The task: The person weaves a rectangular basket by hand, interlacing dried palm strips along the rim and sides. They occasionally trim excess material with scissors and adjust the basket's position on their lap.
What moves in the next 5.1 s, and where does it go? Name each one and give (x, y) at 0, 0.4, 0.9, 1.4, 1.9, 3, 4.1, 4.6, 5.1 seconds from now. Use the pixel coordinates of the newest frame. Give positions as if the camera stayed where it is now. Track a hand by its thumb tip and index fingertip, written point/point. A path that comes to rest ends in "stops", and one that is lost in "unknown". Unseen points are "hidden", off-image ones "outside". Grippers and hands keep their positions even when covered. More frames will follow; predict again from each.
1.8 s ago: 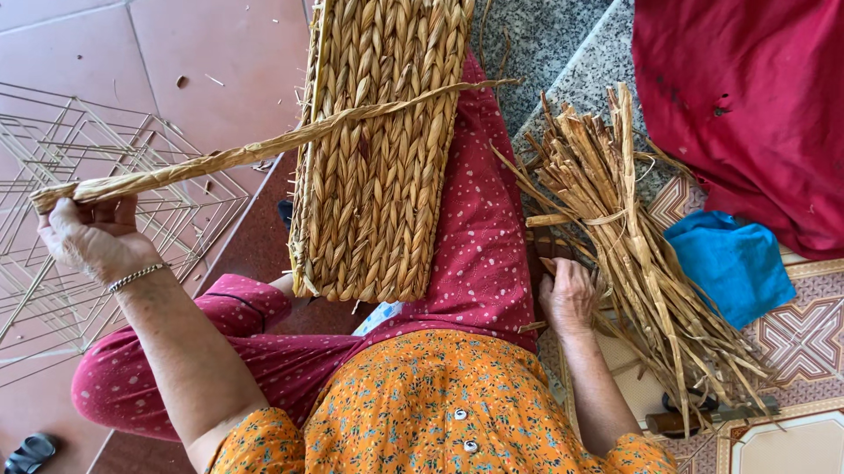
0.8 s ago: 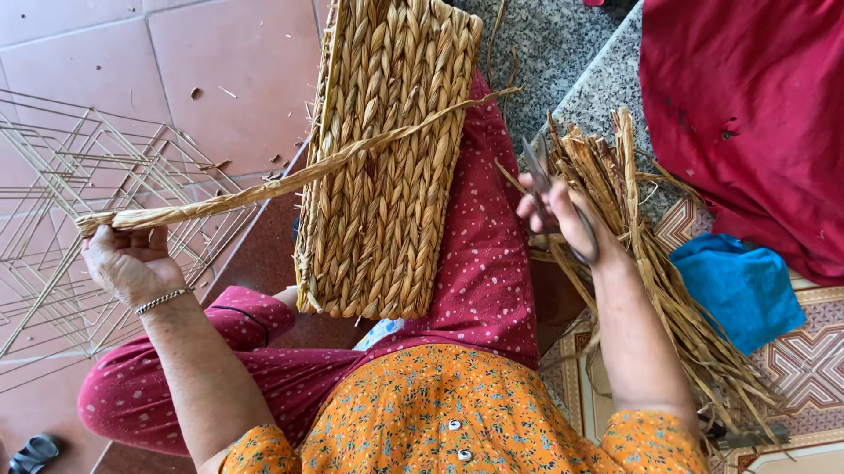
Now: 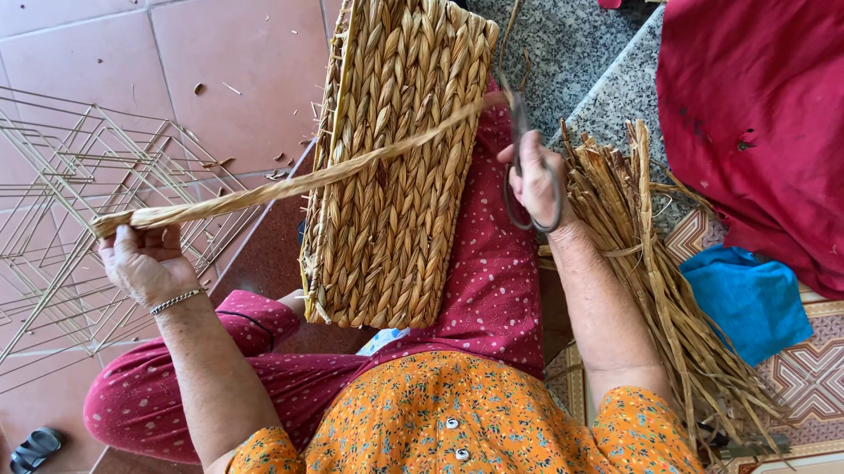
metal scissors: (525, 161) (555, 227) (564, 198) (579, 239) hidden hidden hidden hidden hidden
long dried palm strip: (310, 180) (304, 144) (385, 277) (448, 272) (418, 234) (450, 268) (450, 263) (432, 237) (336, 199)
left hand: (115, 235)/(109, 225) (140, 224)/(142, 217) (259, 220)/(252, 207) (381, 223)/(384, 225) (420, 249)/(423, 235) (420, 232)/(428, 229) (424, 226)/(422, 211) (395, 190)/(395, 190) (187, 208)/(192, 205)
right hand: (539, 138)/(505, 162) (528, 222)/(549, 198) (528, 210)/(566, 165) (587, 252)/(598, 231) (413, 251)/(406, 244) (451, 227)/(447, 226) (429, 217)/(426, 212) (441, 211)/(438, 217) outside

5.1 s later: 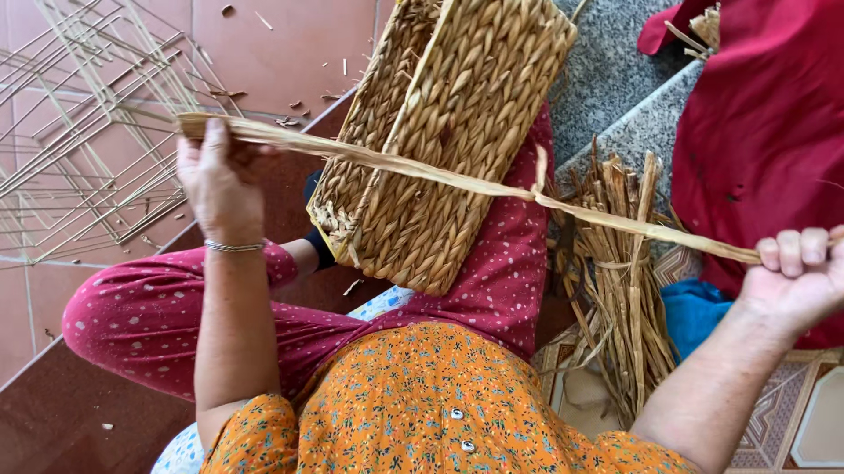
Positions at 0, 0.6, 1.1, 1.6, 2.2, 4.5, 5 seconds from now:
woven rectangular basket: (442, 132) (442, 132) (442, 132) (442, 132) (442, 132) (441, 118) (432, 114)
long dried palm strip: (369, 158) (423, 221) (448, 210) (440, 185) (462, 169) hidden (472, 223)
thin split palm strip: (686, 240) (647, 277) (661, 282) stops
left hand: (212, 122)/(217, 121) (306, 145)/(279, 106) (413, 205)/(418, 199) (430, 201)/(423, 202) (444, 197)/(443, 210) (319, 214)/(325, 209) (354, 229)/(358, 223)
right hand: outside/(826, 254) (775, 254)/(795, 248) (588, 242)/(583, 237) (502, 230)/(493, 203) (493, 122)/(477, 121) (629, 102)/(623, 99) (388, 224)/(394, 226)

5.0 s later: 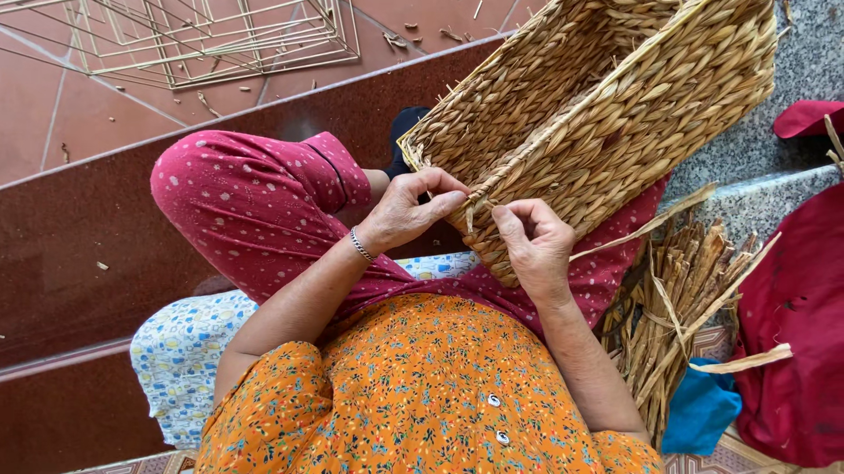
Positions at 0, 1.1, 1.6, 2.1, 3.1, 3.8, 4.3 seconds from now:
woven rectangular basket: (587, 118) (579, 110) (580, 106) (580, 111) (585, 113) (586, 111) (591, 101)
long dried palm strip: (587, 250) (593, 233) (590, 232) (595, 230) (549, 285) (428, 291) (464, 230)
left hand: (458, 199)/(462, 194) (474, 187)/(484, 191) (474, 191)/(479, 193) (455, 176)/(455, 179) (477, 204)/(470, 196) (472, 209)/(469, 191) (471, 170)/(473, 185)
right hand: (499, 211)/(501, 214) (489, 203)/(501, 217) (490, 199)/(494, 212) (494, 214)/(497, 215) (496, 275)/(514, 284) (455, 297)/(453, 286) (475, 237)/(545, 184)

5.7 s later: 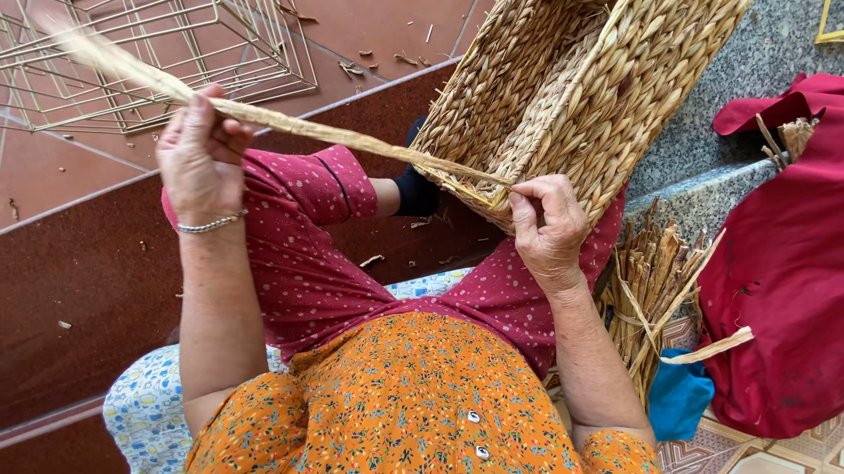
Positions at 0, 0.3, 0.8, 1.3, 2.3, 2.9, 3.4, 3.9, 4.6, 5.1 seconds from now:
woven rectangular basket: (574, 99) (573, 97) (580, 96) (576, 95) (575, 96) (590, 80) (607, 70) (612, 69) (590, 71) (570, 81)
long dried palm strip: (283, 122) (251, 105) (285, 121) (361, 109) (351, 108) (359, 80) (361, 89) (408, 35) (346, 97) (377, 50)
left hand: (195, 98)/(210, 96) (131, 70)/(57, 67) (113, 83)/(91, 69) (432, 143)/(446, 151) (485, 194)/(489, 187) (492, 191)/(501, 187) (492, 186)/(495, 180) (499, 182)/(504, 173) (490, 188)/(496, 183) (484, 178)/(497, 171)

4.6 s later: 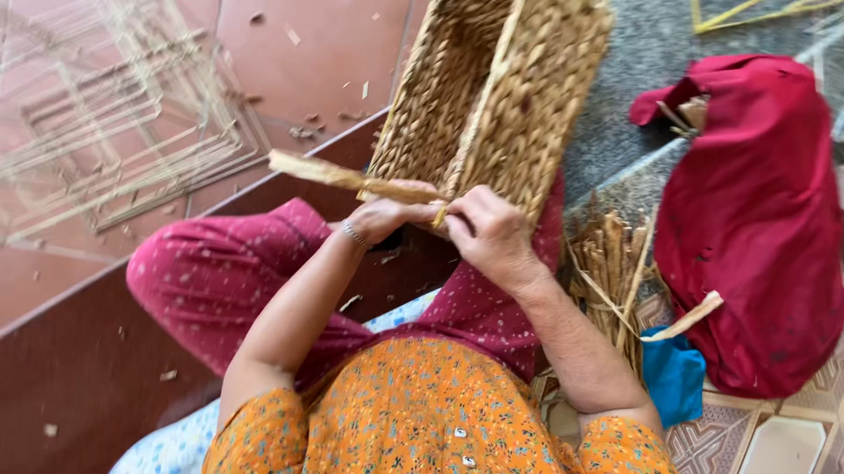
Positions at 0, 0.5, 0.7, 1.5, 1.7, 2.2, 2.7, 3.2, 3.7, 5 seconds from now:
woven rectangular basket: (491, 99) (477, 109) (477, 111) (485, 112) (482, 111) (484, 110) (486, 109) (487, 107) (487, 109) (510, 121)
long dried palm strip: (290, 163) (310, 120) (313, 112) (306, 135) (298, 140) (366, 58) (298, 120) (335, 78) (370, 121) (476, 232)
left hand: (438, 213)/(444, 208) (430, 206)/(442, 198) (431, 205)/(441, 195) (430, 215)/(440, 198) (433, 216)/(444, 205) (442, 209)/(440, 200) (431, 208)/(434, 184) (430, 200)/(440, 189) (435, 207)/(441, 185) (460, 201)/(448, 201)
right hand: (452, 217)/(455, 215) (447, 219)/(450, 209) (447, 218)/(449, 209) (451, 211)/(466, 205) (450, 212)/(465, 205) (454, 212)/(461, 206) (449, 215)/(452, 205) (455, 211)/(458, 211) (505, 248)/(500, 248) (486, 251)/(491, 250)

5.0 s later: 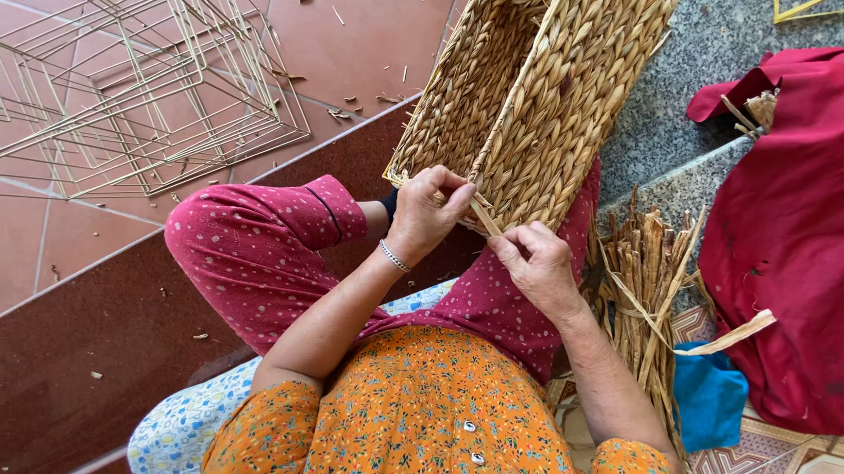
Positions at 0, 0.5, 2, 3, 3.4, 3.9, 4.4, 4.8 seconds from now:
woven rectangular basket: (530, 103) (535, 107) (504, 84) (474, 126) (479, 130) (469, 138) (471, 139) (461, 139)
long dried palm strip: (488, 221) (497, 248) (469, 242) (460, 204) (409, 147) (356, 64) (411, 78) outside
left hand: (472, 188)/(460, 187) (469, 203)/(462, 201) (418, 193)/(420, 191) (496, 167)/(521, 186) (379, 136)/(395, 141) (282, 20)/outside outside/(266, 3) (517, 108)/(525, 137)
right hand: (497, 242)/(503, 241) (505, 267)/(511, 285) (449, 199)/(447, 172) (581, 221)/(610, 178) (567, 211)/(593, 180) (571, 206)/(593, 183) (560, 205)/(592, 185) (556, 205)/(589, 185)

